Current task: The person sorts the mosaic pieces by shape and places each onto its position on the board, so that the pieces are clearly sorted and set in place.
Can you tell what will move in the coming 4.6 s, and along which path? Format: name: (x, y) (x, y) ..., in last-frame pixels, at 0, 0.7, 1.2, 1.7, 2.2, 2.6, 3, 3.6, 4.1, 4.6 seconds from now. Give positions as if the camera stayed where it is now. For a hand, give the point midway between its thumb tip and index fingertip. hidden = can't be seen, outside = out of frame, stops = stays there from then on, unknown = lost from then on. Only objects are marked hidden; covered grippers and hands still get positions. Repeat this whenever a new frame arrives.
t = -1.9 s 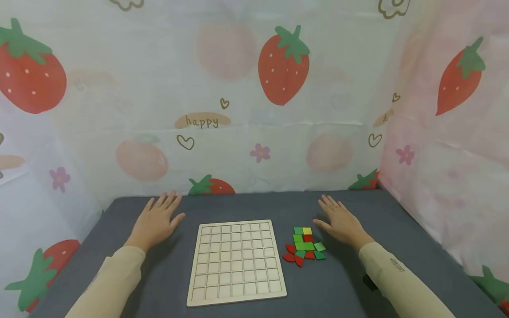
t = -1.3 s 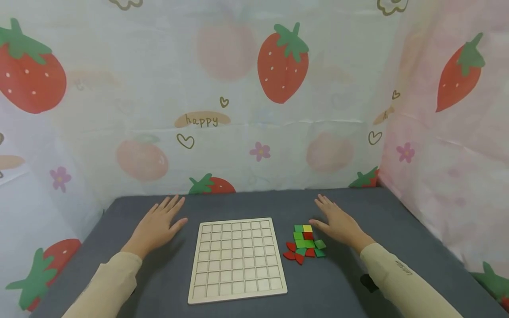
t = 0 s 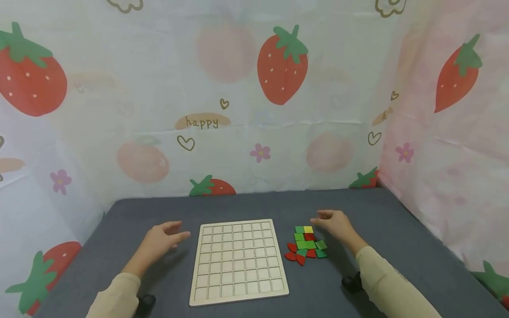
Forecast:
yellow square tile: (309, 230) (309, 230) (309, 230) (309, 230) (308, 229) (306, 227) (294, 225) (272, 226) (252, 232) (237, 235)
left hand: (188, 222) (196, 238) (200, 247) stops
right hand: (307, 212) (307, 219) (304, 222) (302, 224) (302, 224) (301, 220) (290, 218) (269, 219) (251, 224) (237, 227)

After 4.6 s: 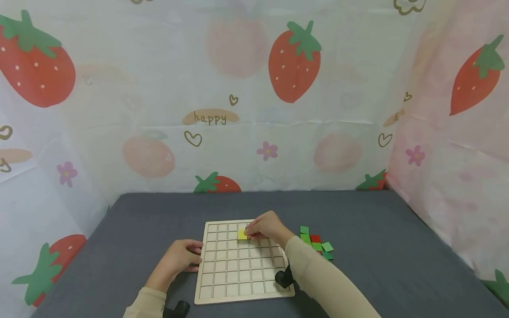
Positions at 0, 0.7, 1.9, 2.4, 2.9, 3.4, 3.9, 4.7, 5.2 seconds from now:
yellow square tile: (243, 234) (225, 238) (212, 243) stops
right hand: (243, 226) (227, 230) (214, 233) (214, 235) (214, 237) (220, 230) (247, 216) (276, 213) (294, 212)

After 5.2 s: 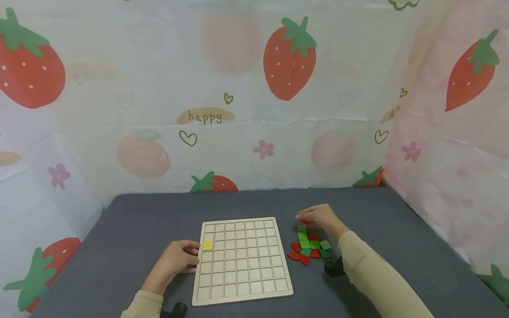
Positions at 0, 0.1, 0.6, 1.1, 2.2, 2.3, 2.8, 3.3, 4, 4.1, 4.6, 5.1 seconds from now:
dark green square tile: (301, 229) (301, 229) (301, 229) (301, 229) (302, 228) (302, 228) (301, 228) (294, 226) (268, 227) (264, 228) (247, 231) (236, 234)
right hand: (291, 211) (293, 211) (297, 215) (298, 220) (297, 223) (297, 223) (297, 224) (290, 218) (266, 219) (263, 219) (247, 221) (236, 225)

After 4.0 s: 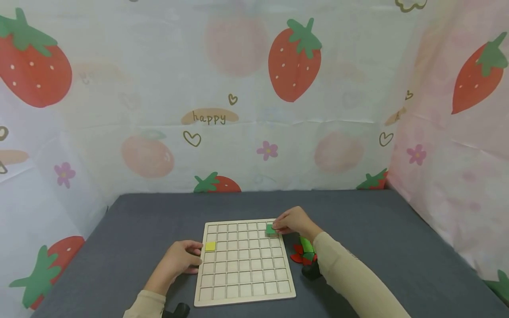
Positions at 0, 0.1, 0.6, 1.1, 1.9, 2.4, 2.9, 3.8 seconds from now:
dark green square tile: (271, 229) (267, 230) (250, 232) (239, 235) (224, 241) (222, 244) stops
right hand: (269, 220) (266, 220) (250, 222) (239, 225) (225, 232) (223, 234) (224, 236) (237, 222)

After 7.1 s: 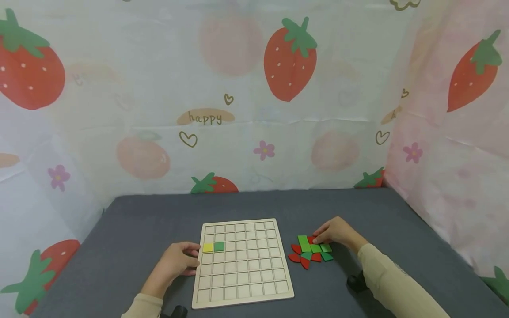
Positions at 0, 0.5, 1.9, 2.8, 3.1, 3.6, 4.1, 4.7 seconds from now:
red square tile: (313, 239) (313, 239) (257, 236) (233, 240) (232, 242) (230, 244) stops
right hand: (306, 235) (307, 233) (255, 227) (234, 232) (232, 233) stops

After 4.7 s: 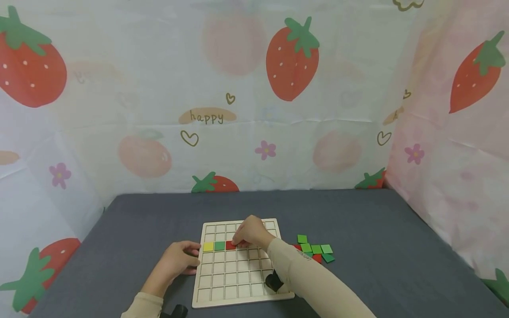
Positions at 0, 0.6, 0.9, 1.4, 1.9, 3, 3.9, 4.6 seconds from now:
right hand: (232, 236) (246, 226) (255, 222) (268, 221) (280, 222) (296, 226) (298, 232) (298, 234)

